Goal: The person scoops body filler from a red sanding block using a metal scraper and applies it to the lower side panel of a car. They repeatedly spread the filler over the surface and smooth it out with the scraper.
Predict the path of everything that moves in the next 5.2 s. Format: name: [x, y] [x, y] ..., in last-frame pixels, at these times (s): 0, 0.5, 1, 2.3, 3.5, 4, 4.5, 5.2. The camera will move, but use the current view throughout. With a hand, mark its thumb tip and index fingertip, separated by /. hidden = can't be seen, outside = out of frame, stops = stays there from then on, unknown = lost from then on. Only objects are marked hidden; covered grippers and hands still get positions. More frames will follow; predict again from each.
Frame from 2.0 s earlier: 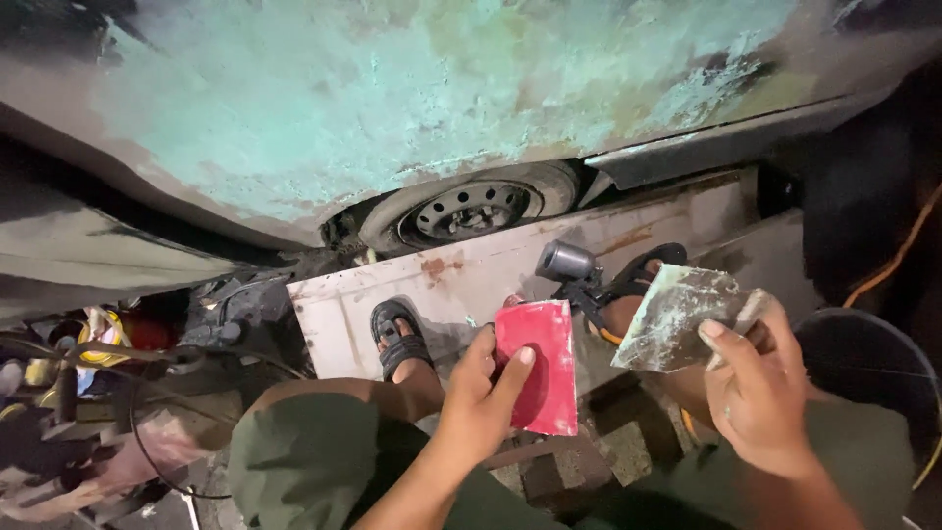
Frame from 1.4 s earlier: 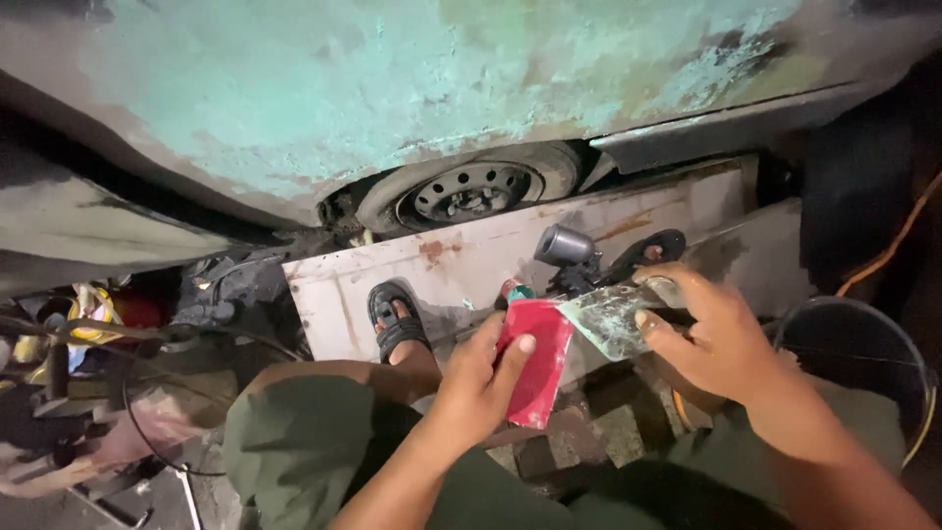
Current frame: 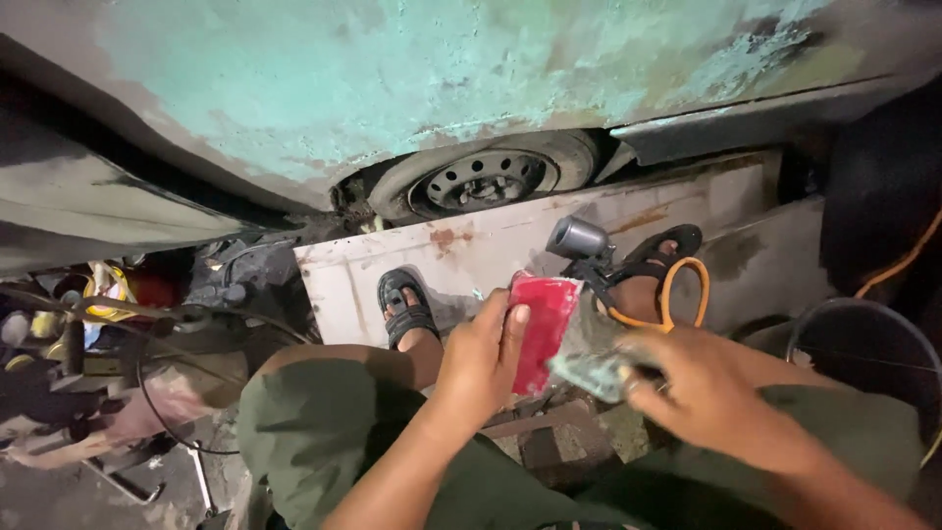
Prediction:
red plastic spreader: [540, 330] [534, 320] [531, 316] [547, 320] [565, 310] [571, 315] [577, 344] [562, 297]
filler-stained metal scraper: [601, 372] [592, 378] [586, 371] [662, 323] [691, 348] [691, 364] [690, 359] [688, 350]
left hand: [522, 314]/[519, 327] [517, 304]/[519, 314] [515, 301]/[514, 312] [526, 322]/[529, 336] [576, 340]/[586, 334] [577, 362]/[597, 345] [580, 380]/[590, 371] [533, 338]/[554, 311]
right hand: [630, 379]/[619, 341] [612, 386]/[606, 353] [605, 384]/[600, 348] [690, 323]/[693, 305] [716, 336]/[716, 309] [722, 351]/[721, 319] [716, 348]/[716, 312] [714, 333]/[732, 341]

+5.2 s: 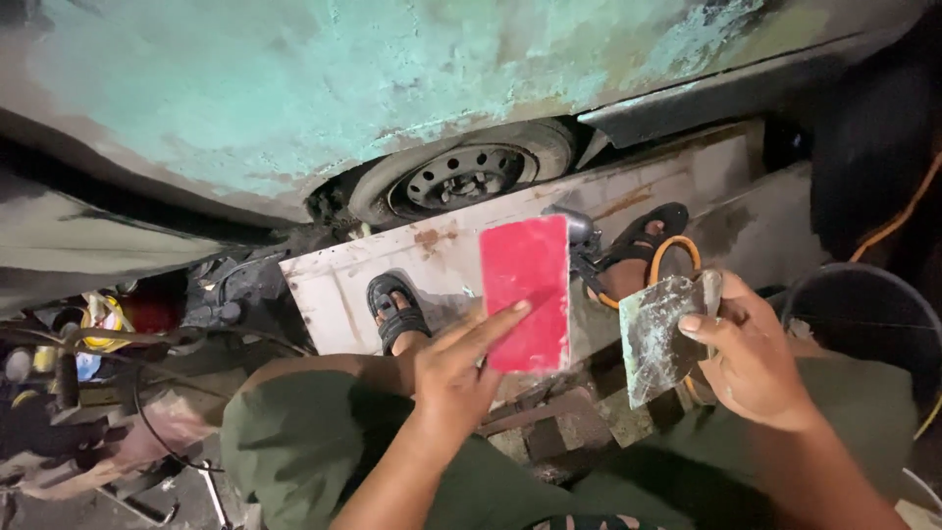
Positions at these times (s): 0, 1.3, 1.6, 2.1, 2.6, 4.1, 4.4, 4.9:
red plastic spreader: [525, 294] [527, 202] [536, 222] [531, 225] [529, 237] [533, 173] [543, 203] [536, 203]
filler-stained metal scraper: [664, 336] [586, 298] [596, 276] [608, 263] [608, 275] outside outside outside
left hand: [503, 337]/[515, 311] [499, 201]/[506, 194] [505, 226]/[515, 221] [502, 225]/[508, 222] [504, 226]/[512, 229] [518, 169]/[483, 169] [534, 197]/[528, 195] [526, 200]/[525, 193]
right hand: [687, 316]/[706, 323] [589, 288]/[614, 268] [604, 272]/[639, 253] [616, 259]/[654, 236] [607, 268]/[643, 258] outside outside outside

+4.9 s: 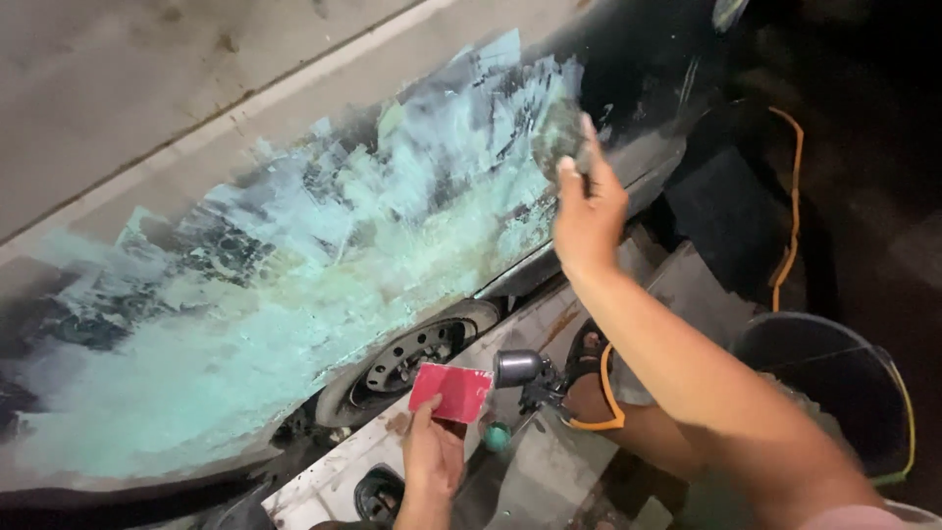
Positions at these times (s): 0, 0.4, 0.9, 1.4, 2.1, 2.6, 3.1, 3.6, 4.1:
red plastic spreader: [450, 393] [453, 387] [552, 194] [554, 105] [541, 111] [517, 171] [535, 229] [541, 130] [591, 222]
filler-stained metal scraper: [561, 140] [560, 185] [656, 360] [655, 372] [643, 374] [642, 369] [637, 371] [627, 378] [637, 379]
left hand: [440, 395]/[441, 387] [441, 387]/[433, 377] [544, 201]/[545, 203] [522, 111]/[525, 122] [520, 124]/[538, 123] [540, 176]/[540, 171] [527, 220]/[528, 219] [510, 146]/[512, 146] [580, 239]/[567, 223]
right hand: [565, 166]/[584, 129] [555, 209]/[565, 165] [668, 368]/[665, 362] [665, 373]/[663, 370] [653, 375]/[652, 372] [658, 371]/[653, 366] [652, 371]/[648, 365] [642, 382]/[638, 376] [652, 380]/[652, 373]

